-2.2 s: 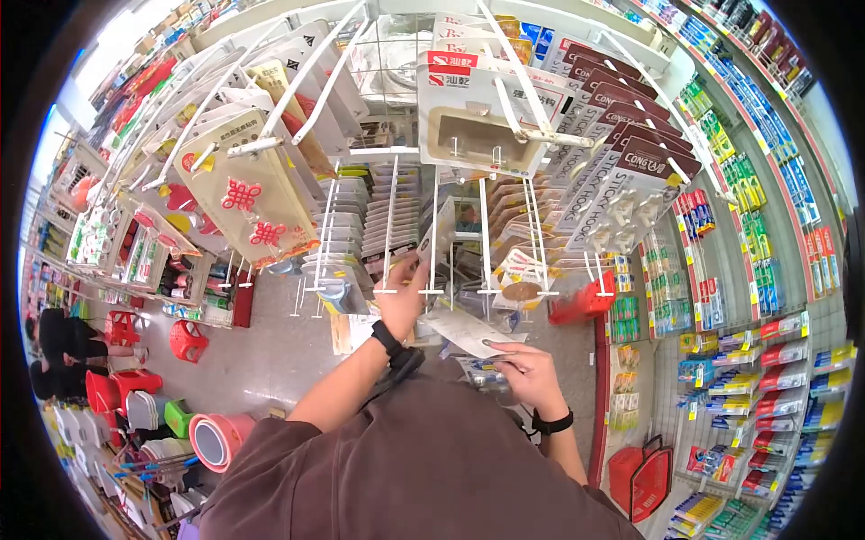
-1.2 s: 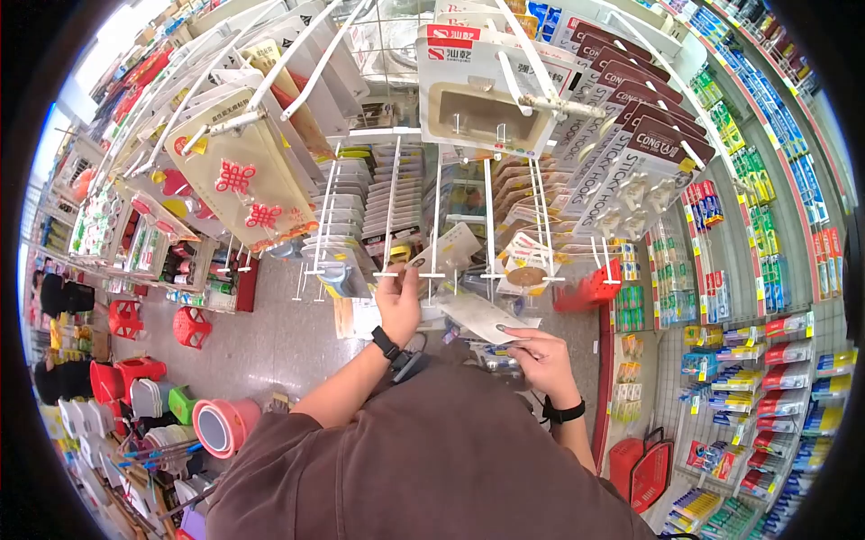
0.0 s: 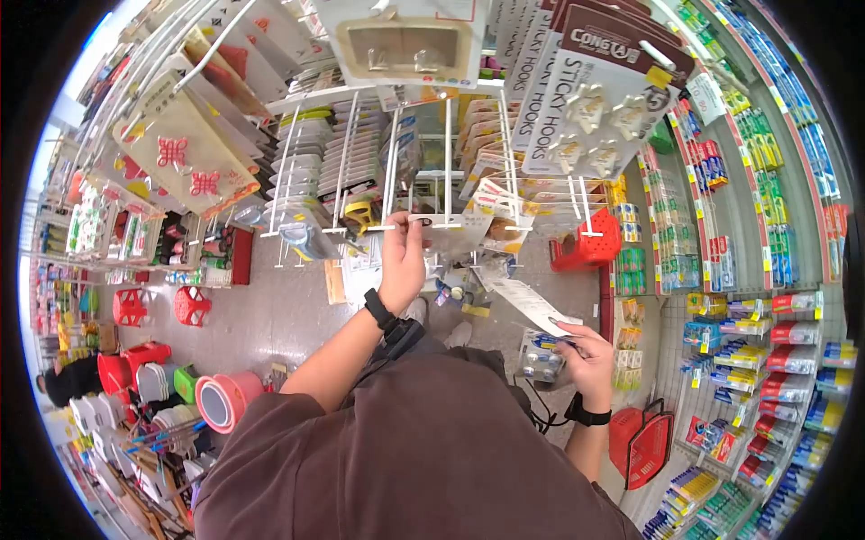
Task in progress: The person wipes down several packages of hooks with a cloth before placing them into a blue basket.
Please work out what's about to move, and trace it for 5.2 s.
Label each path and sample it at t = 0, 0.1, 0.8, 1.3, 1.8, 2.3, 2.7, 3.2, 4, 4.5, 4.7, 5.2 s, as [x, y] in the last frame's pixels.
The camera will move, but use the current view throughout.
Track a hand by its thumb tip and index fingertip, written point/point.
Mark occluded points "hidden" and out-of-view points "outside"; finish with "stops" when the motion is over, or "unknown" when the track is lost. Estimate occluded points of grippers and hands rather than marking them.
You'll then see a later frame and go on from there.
white card of clear hooks: [453, 236] [454, 235] [449, 226] [450, 197] [451, 176] [449, 172] [454, 155] [462, 139] hidden hidden hidden hidden
white card of clear hooks: [530, 305] [533, 306] [528, 296] [528, 296] [535, 300] [536, 299] [535, 299] [536, 301] [547, 287] [514, 298] [516, 296] [457, 267]
blue-topped pack of small hooks: [541, 356] [542, 358] [538, 347] [538, 348] [538, 353] [538, 352] [537, 353] [540, 354] [545, 343] [532, 348] [524, 342] [554, 355]
left hand: [416, 222]/[416, 218] [415, 219]/[416, 214] [414, 213]/[414, 213] [415, 180]/[418, 181] [420, 150]/[423, 154] [447, 201]/[434, 193] [463, 153]/[452, 154] [472, 139]/[452, 139] [459, 155]/[452, 145] [458, 308]/[455, 290] [473, 296]/[481, 288] [428, 263]/[423, 266]
right hand: [561, 347]/[559, 338] [564, 349]/[562, 338] [558, 340]/[555, 333] [559, 341]/[556, 332] [560, 348]/[558, 337] [559, 347]/[558, 336] [557, 348]/[555, 337] [558, 350]/[557, 338] [572, 341]/[571, 332] [553, 338]/[549, 330] [541, 333]/[538, 326] [577, 347]/[574, 337]

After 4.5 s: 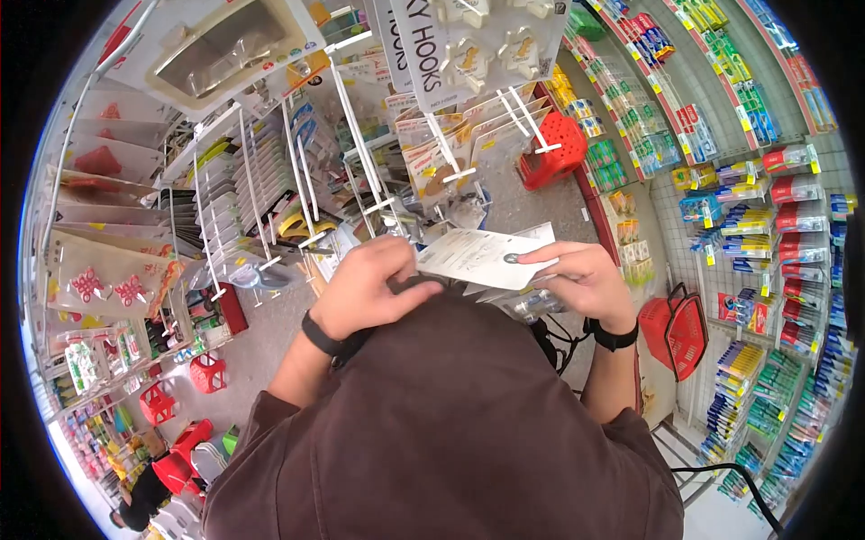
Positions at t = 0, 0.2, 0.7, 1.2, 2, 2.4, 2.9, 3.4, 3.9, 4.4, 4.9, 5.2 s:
white card of clear hooks: [480, 258] [478, 260] [407, 246] [382, 214] [357, 134] [348, 104] [339, 104] [322, 105] stops
blue-topped pack of beige hooks: [538, 239] [520, 241] [538, 251] [528, 250] [530, 259] [532, 265] [535, 249] [482, 249] [379, 215] [386, 213] [380, 182] [359, 154]
blue-topped pack of small hooks: [524, 301] [513, 298] [553, 295] [545, 295] [543, 305] [543, 308] [548, 297] [534, 274] [540, 266] [539, 259] stops
left hand: [427, 287]/[416, 270] [438, 269]/[442, 257] [382, 248]/[378, 253] [358, 223]/[359, 230] [335, 140]/[336, 141] [331, 117]/[326, 122] [402, 212]/[399, 210] [435, 252]/[439, 243] [349, 222]/[349, 224] [352, 222]/[347, 228] [351, 196]/[348, 199] [333, 153]/[327, 154]
right hand: [544, 282]/[535, 275] [528, 281]/[521, 275] [575, 279]/[568, 269] [567, 278]/[561, 269] [566, 289]/[560, 280] [567, 294]/[560, 285] [575, 287]/[568, 277] [568, 277]/[561, 268] [575, 279]/[575, 270] stops

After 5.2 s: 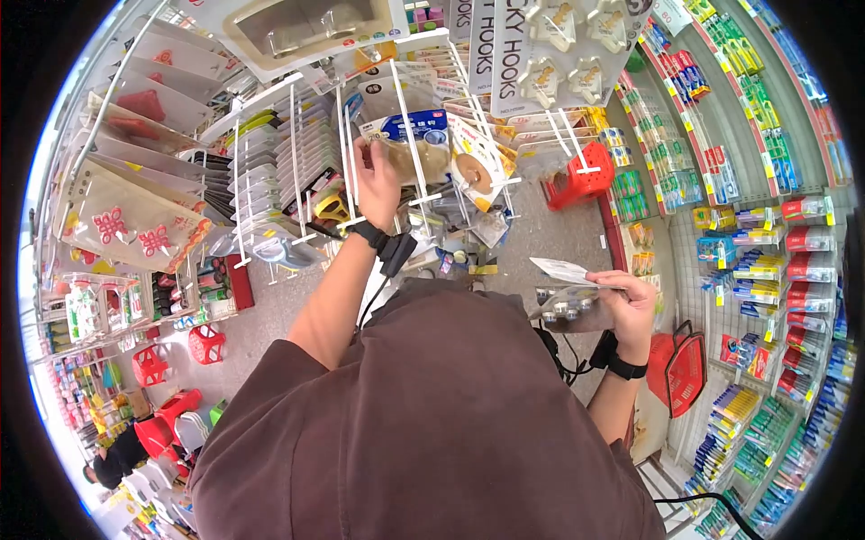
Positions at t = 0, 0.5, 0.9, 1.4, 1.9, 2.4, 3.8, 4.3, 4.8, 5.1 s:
blue-topped pack of beige hooks: [409, 147] [404, 120] [403, 114] stops
blue-topped pack of small hooks: [564, 273] [563, 278] [552, 266] [440, 245] [435, 237] [424, 201] [421, 171] [421, 171] hidden hidden
blue-topped pack of small hooks: hidden hidden hidden hidden hidden [456, 240] [420, 233] [431, 218] [423, 183] [420, 164]
blue-topped pack of small hooks: hidden hidden hidden hidden hidden hidden [493, 235] [505, 245] [454, 241] [425, 214]
brown cloth: [584, 317] [582, 323] [570, 316] [484, 280] [480, 261] [492, 270] [502, 273] [518, 282] [494, 281] [464, 261]
left hand: [381, 143]/[373, 142] [370, 128]/[363, 129] [378, 131]/[364, 124] [406, 226]/[420, 220] [395, 216]/[410, 213] [395, 200]/[402, 199] [396, 222]/[403, 225] [403, 207]/[407, 206] [398, 185]/[400, 186] [382, 190]/[385, 184]
right hand: [599, 292]/[599, 283] [597, 298]/[597, 289] [584, 286]/[583, 276] [456, 219]/[452, 216] [449, 206]/[444, 202] [474, 222]/[470, 221] [521, 226]/[519, 218] [532, 236]/[529, 228] [471, 225]/[470, 227] [438, 197]/[436, 198]

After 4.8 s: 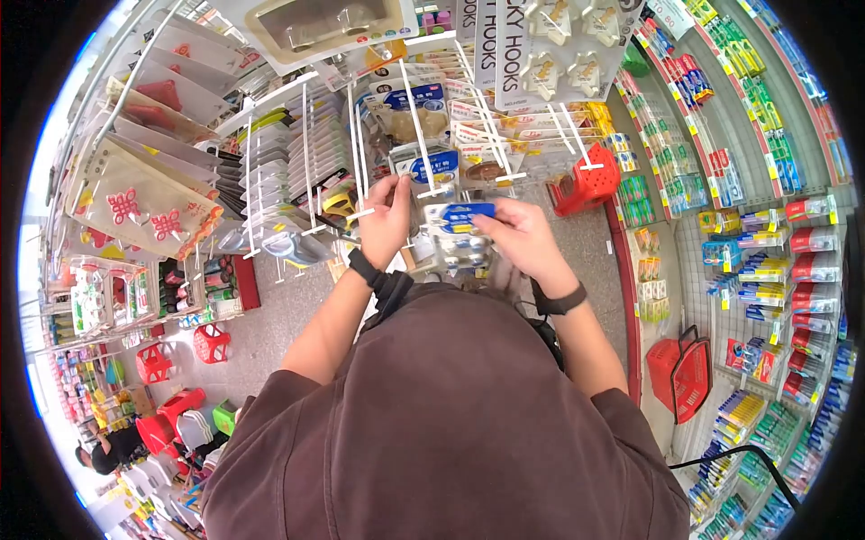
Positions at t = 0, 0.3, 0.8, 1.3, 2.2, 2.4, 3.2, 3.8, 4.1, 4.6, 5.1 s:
blue-topped pack of small hooks: [431, 180] [428, 161] [428, 161] [428, 161] hidden hidden hidden hidden hidden hidden hidden
blue-topped pack of small hooks: [461, 235] [433, 209] [434, 209] [433, 195] [424, 141] stops
brown cloth: [500, 275] [471, 256] [470, 258] [469, 249] [540, 295] [545, 300] [527, 303] [525, 295] [521, 299] [518, 301] [510, 302]
left hand: [407, 182]/[409, 183] [391, 186]/[394, 181] [411, 203]/[412, 205] [414, 188]/[409, 193] [403, 140]/[397, 142] [407, 166]/[391, 157] [380, 114]/[379, 105] [391, 96]/[397, 90] [399, 95]/[403, 89] [392, 105]/[400, 89] [405, 187]/[390, 136]
right hand: [478, 221]/[477, 223] [446, 193]/[444, 194] [447, 190]/[440, 186] [447, 180]/[450, 175] [553, 242]/[552, 238] [564, 250]/[562, 245] [527, 263]/[522, 262] [517, 263]/[513, 267] [519, 261]/[515, 264] [518, 267]/[515, 270] [510, 277]/[510, 269]

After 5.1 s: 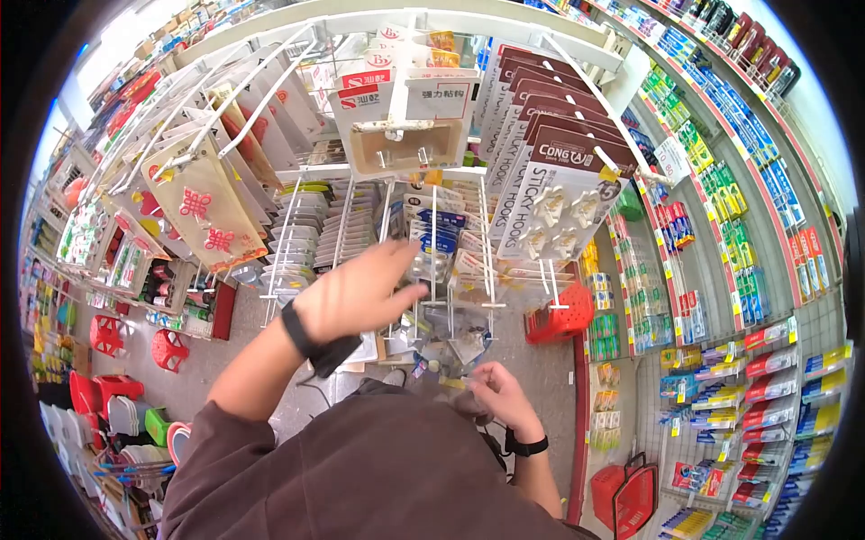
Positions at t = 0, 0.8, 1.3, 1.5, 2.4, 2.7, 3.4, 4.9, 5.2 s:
brown cloth: [470, 402] [505, 425] [481, 517] outside outside outside outside outside outside
left hand: [420, 293]/[418, 250] [518, 414]/[503, 413] [490, 504]/[475, 498] [508, 537]/[498, 538] outside outside outside outside outside
right hand: [475, 382]/[476, 376] [522, 446]/[532, 435] [488, 536]/outside outside outside outside outside outside outside

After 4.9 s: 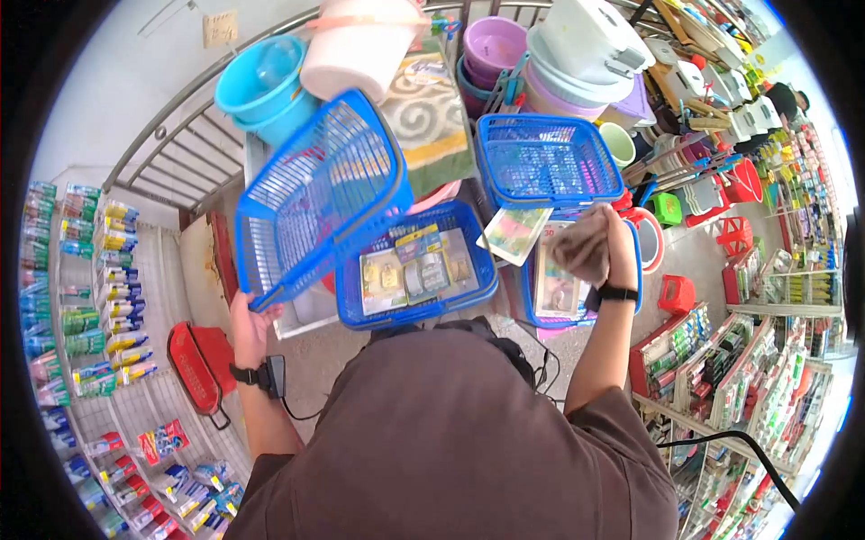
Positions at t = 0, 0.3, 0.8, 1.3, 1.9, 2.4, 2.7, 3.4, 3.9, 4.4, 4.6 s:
brown cloth: [582, 247] [563, 224] [564, 226] [581, 210] [419, 248] [428, 241] [493, 243] [651, 332] [642, 366] [685, 296] [690, 296]
blue plastic basket: [322, 196] [291, 212] [320, 189] [383, 175] [391, 179] [390, 179] [388, 174] [380, 154] stops
blue plastic basket: [547, 159] [546, 156] [548, 157] [555, 90] [390, 171] [390, 171] [388, 166] [378, 148] stops
yellow-green hook package: [514, 232] [514, 232] [514, 232] [514, 232] [514, 232] [514, 232] [514, 232] [514, 232] [514, 232] [514, 232] [525, 212]
left hand: [248, 292]/[260, 289] [247, 304]/[254, 293] [266, 270]/[272, 263] [321, 229]/[327, 229] [340, 245]/[352, 242] [332, 238]/[350, 242] [329, 223]/[341, 225] [317, 199]/[331, 203] [354, 236]/[361, 254] [515, 234]/[492, 216] [532, 245]/[497, 212]
right hand: [609, 209]/[596, 212] [584, 183]/[573, 192] [587, 185]/[577, 194] [612, 158]/[598, 169] [421, 190]/[414, 210] [426, 198]/[425, 215] [523, 201]/[510, 205] [698, 326]/[682, 308] [686, 357]/[674, 349] [709, 307]/[700, 299] [710, 303]/[701, 297]

